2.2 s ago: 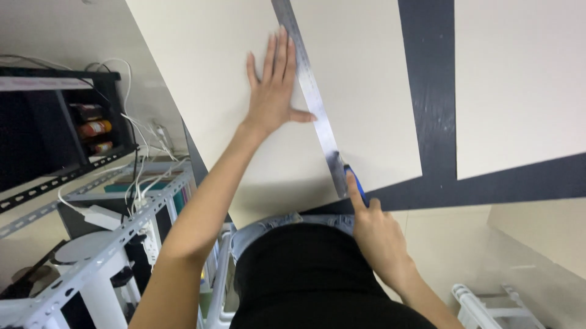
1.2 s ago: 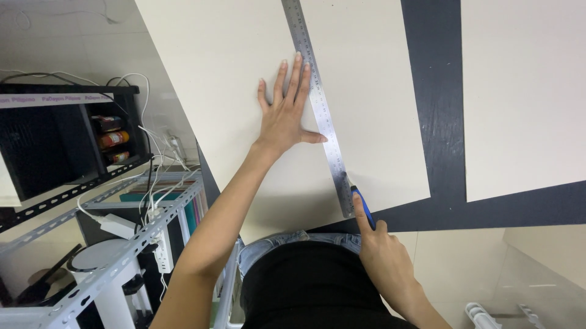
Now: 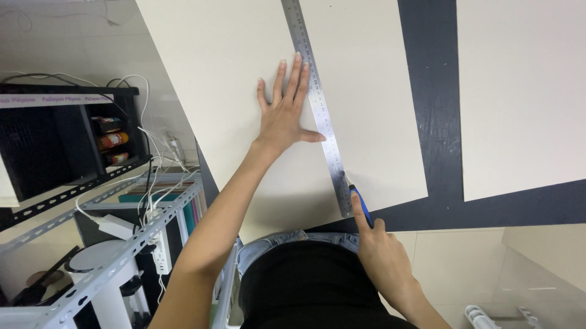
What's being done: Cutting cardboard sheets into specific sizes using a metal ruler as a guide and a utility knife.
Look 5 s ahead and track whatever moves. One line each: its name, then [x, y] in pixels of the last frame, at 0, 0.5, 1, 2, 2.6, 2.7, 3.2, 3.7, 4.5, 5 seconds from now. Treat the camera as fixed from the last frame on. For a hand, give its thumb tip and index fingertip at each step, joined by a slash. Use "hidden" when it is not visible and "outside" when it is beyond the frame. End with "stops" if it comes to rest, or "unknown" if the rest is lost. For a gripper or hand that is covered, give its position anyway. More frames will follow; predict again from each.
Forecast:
blue and black utility knife: [359, 200] [358, 185] outside [300, 66] outside outside [292, 50] outside [284, 26] outside
left hand: [323, 144]/[304, 67] [320, 142]/[301, 64] [320, 143]/[303, 66] [318, 142]/[305, 66] [307, 130]/[303, 68] [304, 128]/[304, 67] [315, 139]/[303, 64] stops
right hand: [376, 241]/[356, 197] [385, 211]/[356, 169] outside [314, 92]/[300, 60] outside outside [307, 84]/[290, 40] outside [308, 60]/[285, 21] outside

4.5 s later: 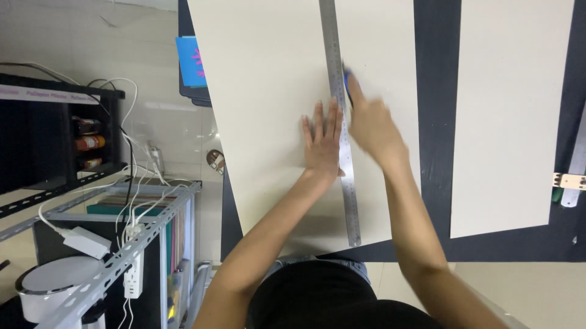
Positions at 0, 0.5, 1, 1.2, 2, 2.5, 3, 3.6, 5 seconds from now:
blue and black utility knife: [348, 84] outside outside [342, 32] [417, 212] [372, 248] [371, 237] [372, 237] [396, 271]
right hand: [365, 115]/[347, 79] [368, 10]/outside [358, 14]/outside [363, 63]/[345, 24] [409, 233]/[424, 203] [372, 273]/[378, 252] [374, 264]/[378, 240] [376, 267]/[377, 238] [402, 291]/[397, 259]

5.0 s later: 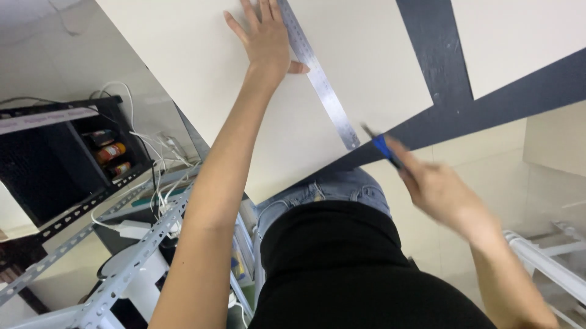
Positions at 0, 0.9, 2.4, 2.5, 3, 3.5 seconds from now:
blue and black utility knife: [384, 148] [382, 170] [322, 28] outside [304, 42] [379, 170]
left hand: [306, 73]/outside [308, 76]/[272, 11] [305, 76]/outside [304, 77]/outside [305, 77]/outside unknown
right hand: [395, 167]/[381, 134] [411, 201]/[379, 164] [340, 66]/[326, 22] [314, 28]/outside [333, 84]/[302, 38] [393, 197]/[378, 168]

